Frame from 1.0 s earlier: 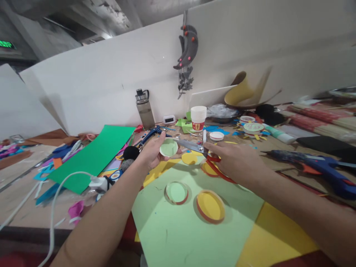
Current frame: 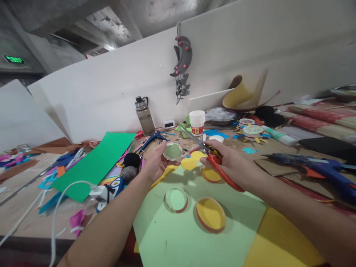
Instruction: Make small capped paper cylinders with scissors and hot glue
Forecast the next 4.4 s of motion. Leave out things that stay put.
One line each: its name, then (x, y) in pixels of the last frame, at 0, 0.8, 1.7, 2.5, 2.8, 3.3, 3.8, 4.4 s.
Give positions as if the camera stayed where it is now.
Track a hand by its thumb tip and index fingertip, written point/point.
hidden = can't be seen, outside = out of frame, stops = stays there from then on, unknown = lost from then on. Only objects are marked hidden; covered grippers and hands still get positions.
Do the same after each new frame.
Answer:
small white paper cylinder with green cap: (172, 151) (178, 151) (199, 160) (193, 161) (198, 165) (186, 156) (173, 148) (176, 151)
scissors with red and yellow handles: (210, 152) (213, 149) (216, 149) (210, 153) (209, 153) (217, 149) (215, 156) (212, 159)
left hand: (166, 140)/(176, 143) (171, 143)/(176, 144) (191, 154)/(196, 157) (187, 160)/(195, 149) (189, 154)/(200, 151) (180, 149)/(187, 143) (165, 139)/(176, 139) (172, 148)/(178, 141)
right hand: (200, 156)/(200, 145) (200, 154)/(200, 143) (203, 155)/(204, 138) (200, 158)/(200, 141) (207, 158)/(200, 141) (202, 152)/(202, 141) (201, 162)/(208, 164) (199, 163)/(204, 164)

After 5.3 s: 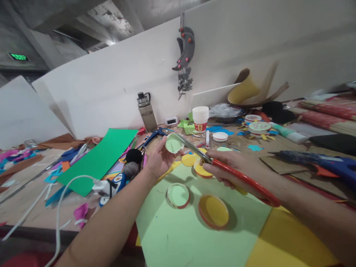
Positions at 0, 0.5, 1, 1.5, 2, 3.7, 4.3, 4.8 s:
small white paper cylinder with green cap: (175, 143) (176, 143) (171, 143) (170, 143) (174, 146) (174, 146) (184, 148) (188, 151)
scissors with red and yellow handles: (214, 162) (213, 164) (217, 154) (219, 157) (213, 156) (219, 145) (219, 145) (220, 142)
left hand: (167, 136)/(176, 133) (170, 138)/(175, 131) (161, 136)/(173, 136) (163, 137)/(173, 134) (166, 139)/(176, 135) (168, 140)/(174, 136) (182, 152)/(185, 141) (180, 142)/(192, 141)
right hand: (200, 173)/(211, 173) (196, 174)/(211, 176) (215, 155)/(217, 150) (220, 160)/(220, 150) (207, 159)/(205, 153) (217, 151)/(214, 137) (207, 155)/(206, 139) (207, 147)/(207, 130)

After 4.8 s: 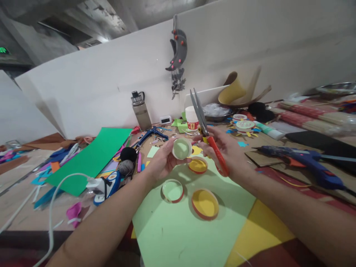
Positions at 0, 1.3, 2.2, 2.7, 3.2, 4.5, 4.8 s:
small white paper cylinder with green cap: (181, 148) (189, 153) (178, 147) (177, 146) (173, 143) stops
scissors with red and yellow handles: (209, 139) (205, 145) (219, 153) (242, 161) stops
blue hot glue gun: (302, 160) (302, 160) (302, 160) (301, 136) (299, 112) (197, 137) (198, 138)
left hand: (174, 139)/(185, 139) (186, 157)/(189, 146) (169, 138)/(175, 139) (168, 138)/(173, 139) (164, 136)/(169, 137) stops
right hand: (198, 144)/(199, 128) (197, 153)/(193, 134) (223, 159)/(221, 154) unknown

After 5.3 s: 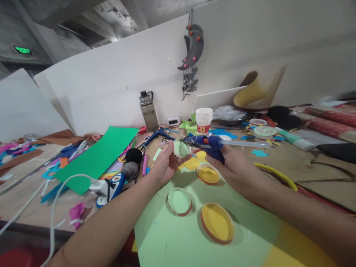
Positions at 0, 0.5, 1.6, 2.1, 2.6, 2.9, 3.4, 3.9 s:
small white paper cylinder with green cap: (181, 149) (181, 149) (180, 146) (182, 147) (186, 152) (193, 154) (194, 158) (195, 158)
blue hot glue gun: (211, 143) (212, 143) (227, 136) (258, 147) (306, 164) (350, 179) stops
left hand: (172, 140)/(178, 142) (172, 140)/(178, 143) (171, 139)/(177, 140) (173, 140)/(179, 141) (181, 146)/(184, 142) (191, 162)/(191, 148) (187, 150)/(197, 151) (187, 147)/(198, 153)
right hand: (205, 153)/(201, 149) (206, 153)/(202, 150) (223, 145)/(229, 155) unknown

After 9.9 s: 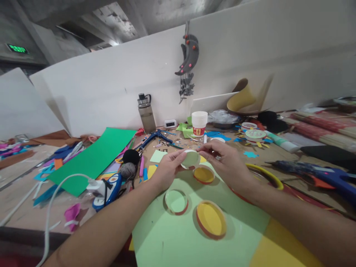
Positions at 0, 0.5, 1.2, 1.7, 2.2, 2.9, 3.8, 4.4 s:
small white paper cylinder with green cap: (190, 159) (193, 161) (192, 159) (189, 157) (191, 159) (191, 160) (181, 154) (181, 153)
left hand: (188, 153)/(194, 151) (188, 152)/(197, 153) (185, 150)/(194, 152) (186, 152)/(193, 150) (188, 155)/(190, 152) (186, 150)/(193, 151) (176, 147)/(179, 148) (175, 146)/(178, 147)
right hand: (200, 151)/(198, 152) (200, 150)/(199, 153) (201, 150)/(201, 151) (199, 151)/(199, 152) (198, 152)/(195, 153) (199, 149)/(196, 151) (198, 163)/(194, 155) (202, 181)/(197, 164)

